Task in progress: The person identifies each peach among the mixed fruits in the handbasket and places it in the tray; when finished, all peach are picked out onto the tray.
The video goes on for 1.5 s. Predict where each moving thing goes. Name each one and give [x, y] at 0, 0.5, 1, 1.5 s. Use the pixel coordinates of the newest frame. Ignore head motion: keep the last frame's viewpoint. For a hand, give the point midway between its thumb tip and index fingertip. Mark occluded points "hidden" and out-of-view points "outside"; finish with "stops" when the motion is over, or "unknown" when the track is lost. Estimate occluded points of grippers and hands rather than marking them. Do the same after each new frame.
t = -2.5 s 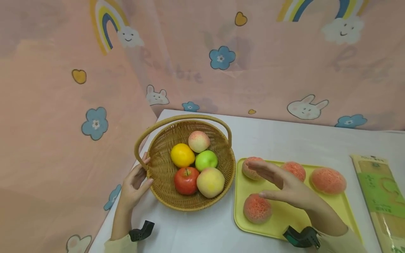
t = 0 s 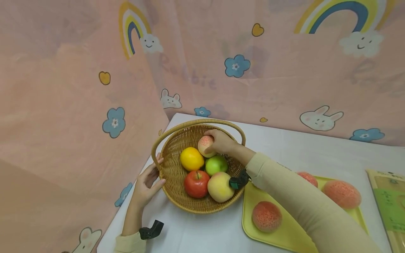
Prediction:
pink speckled peach: [207, 146] [206, 146] [199, 143] [196, 145]
right hand: [210, 142] [209, 143] [203, 140] [202, 144]

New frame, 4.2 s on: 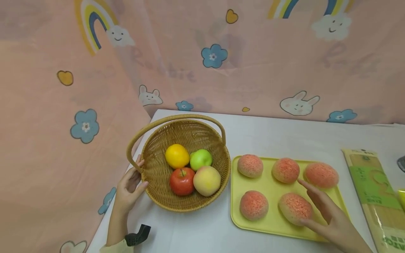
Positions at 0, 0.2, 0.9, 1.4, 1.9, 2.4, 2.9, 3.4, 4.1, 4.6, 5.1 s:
large yellow peach with red blush: [207, 181] [207, 181] [207, 181] [207, 181] [206, 180] [207, 181] [207, 182] [201, 172] [217, 165] [277, 175] [325, 196]
right hand: [302, 195] [295, 193] [237, 178] [208, 173] [202, 173] [205, 176] [209, 179] [205, 170] [223, 161] [285, 171] [329, 192]

